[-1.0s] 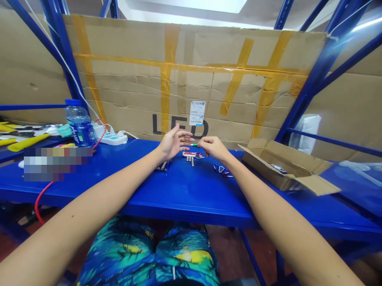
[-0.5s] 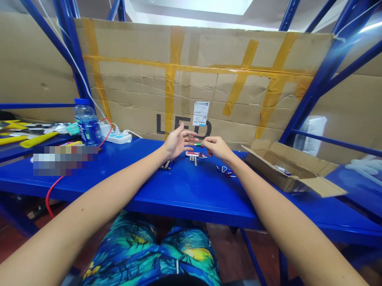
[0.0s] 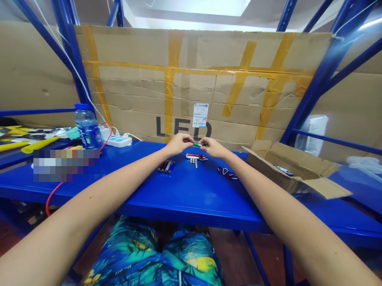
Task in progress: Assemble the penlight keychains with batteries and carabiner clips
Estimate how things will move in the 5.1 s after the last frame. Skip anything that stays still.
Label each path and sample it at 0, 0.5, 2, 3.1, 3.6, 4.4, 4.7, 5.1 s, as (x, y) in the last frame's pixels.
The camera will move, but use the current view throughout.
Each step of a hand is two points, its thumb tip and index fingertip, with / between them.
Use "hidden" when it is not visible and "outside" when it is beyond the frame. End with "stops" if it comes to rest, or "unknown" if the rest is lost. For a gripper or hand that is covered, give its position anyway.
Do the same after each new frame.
green penlight keychain: (196, 145) (195, 147) (194, 153) stops
blue penlight: (171, 166) (171, 166) (171, 166) (206, 151) (207, 151) (201, 160) stops
silver button battery: hidden (196, 164) hidden hidden hidden (193, 163) (198, 156) (199, 158)
left hand: (193, 145)/(194, 144) (191, 148)/(192, 149) (174, 156)/(176, 159) (196, 161)/(197, 165) (197, 165)/(197, 168) (190, 167)/(191, 169) (197, 155)/(198, 156) (198, 158)/(201, 160)
right hand: (201, 148)/(198, 146) (203, 150)/(197, 151) (182, 164)/(174, 165) (208, 154)/(204, 149) (207, 153)/(204, 149) (202, 163)/(200, 164) stops

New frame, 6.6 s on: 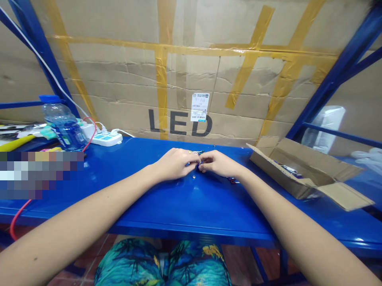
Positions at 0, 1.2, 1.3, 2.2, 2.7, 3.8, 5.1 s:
blue penlight: (200, 163) (197, 165) (196, 164) (187, 146) (190, 152) (192, 155) (194, 155)
silver button battery: (194, 177) (196, 158) (194, 157) hidden hidden hidden hidden
left hand: (196, 163)/(200, 165) (195, 163)/(196, 159) (194, 160)/(195, 158) (188, 145)/(192, 143) (195, 153)/(196, 153) (193, 157)/(192, 158) (195, 157)/(193, 160)
right hand: (201, 168)/(197, 168) (195, 168)/(194, 168) (192, 165)/(191, 166) (195, 153)/(195, 154) (196, 150)/(198, 153) (195, 158)/(202, 159) (197, 154)/(203, 157)

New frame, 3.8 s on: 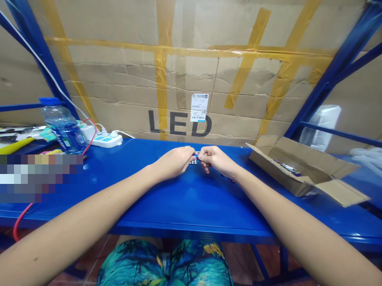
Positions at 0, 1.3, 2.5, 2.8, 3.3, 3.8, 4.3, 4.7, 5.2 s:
carabiner clip: hidden hidden hidden hidden (221, 168) (207, 166) (204, 158) stops
right hand: (195, 158)/(203, 159) (198, 154)/(204, 156) (197, 154)/(203, 156) (195, 155)/(205, 158) (217, 165)/(227, 166) (211, 172)/(212, 172) (202, 157)/(207, 158) (201, 159)/(206, 157) (204, 155)/(207, 157)

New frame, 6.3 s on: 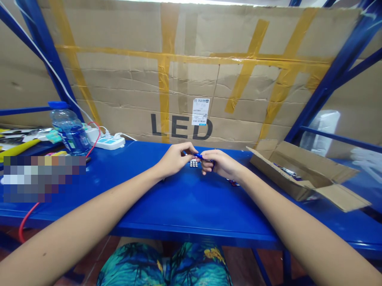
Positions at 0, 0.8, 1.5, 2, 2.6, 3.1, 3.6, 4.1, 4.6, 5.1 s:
left hand: (195, 155)/(197, 156) (178, 130)/(190, 143) (178, 130)/(190, 144) (176, 130)/(191, 144) (176, 129)/(190, 143) (176, 128)/(191, 143) (177, 129)/(192, 143) (178, 129)/(193, 144) (179, 130)/(194, 145) (203, 160)/(202, 156)
right hand: (201, 157)/(206, 162) (204, 156)/(208, 159) (205, 157)/(207, 161) (204, 156)/(204, 161) (202, 157)/(202, 162) (205, 156)/(204, 162) (206, 152)/(206, 158) (206, 155)/(205, 161) (204, 155)/(205, 162) (201, 155)/(213, 159)

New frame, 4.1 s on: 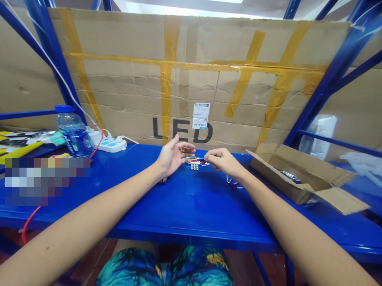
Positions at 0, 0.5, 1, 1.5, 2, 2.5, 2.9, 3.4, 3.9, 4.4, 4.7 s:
blue penlight: (201, 160) (198, 159) (200, 160) (197, 149) (194, 152) stops
silver penlight: (165, 178) (165, 178) (165, 178) (165, 178) (165, 178) (165, 178) (165, 178) (165, 178) (170, 176) (205, 164) (208, 166)
left hand: (180, 133)/(194, 148) (180, 133)/(195, 148) (204, 163)/(203, 159) (193, 150)/(194, 151) (190, 153)/(191, 153) (189, 155)/(191, 156) (189, 154)/(191, 156) (178, 155)/(179, 157) (169, 166)/(171, 169) (188, 163)/(190, 165) (193, 165)/(192, 168)
right hand: (206, 158)/(205, 164) (205, 158)/(206, 165) (202, 158)/(214, 162) (206, 152)/(202, 151) (204, 153)/(196, 154) (207, 156)/(197, 156) (206, 156)/(195, 155) (200, 150)/(193, 153) (174, 176)/(168, 182) (208, 170)/(203, 163) (210, 167)/(206, 166)

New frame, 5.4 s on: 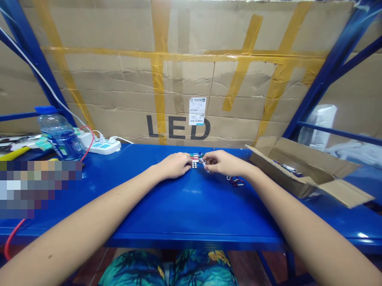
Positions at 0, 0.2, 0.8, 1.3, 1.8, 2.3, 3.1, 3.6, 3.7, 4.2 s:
silver button battery: hidden hidden (186, 168) (189, 167) (196, 159) hidden hidden hidden hidden hidden
silver button battery: hidden hidden (188, 172) (189, 170) (190, 169) (191, 168) (198, 160) (198, 161) hidden hidden
left hand: (190, 166)/(189, 169) (186, 166)/(188, 171) (182, 172)/(184, 174) (183, 174)/(184, 175) (193, 161)/(196, 163) (189, 168)/(187, 170) (195, 161)/(196, 161) (193, 161)/(196, 162) (191, 164)/(190, 167) (188, 171)/(187, 171)
right hand: (206, 168)/(202, 167) (206, 168)/(202, 167) (204, 171)/(201, 170) (203, 173)/(200, 171) (197, 168)/(198, 168) (202, 167)/(197, 167) (203, 170)/(198, 168) stops

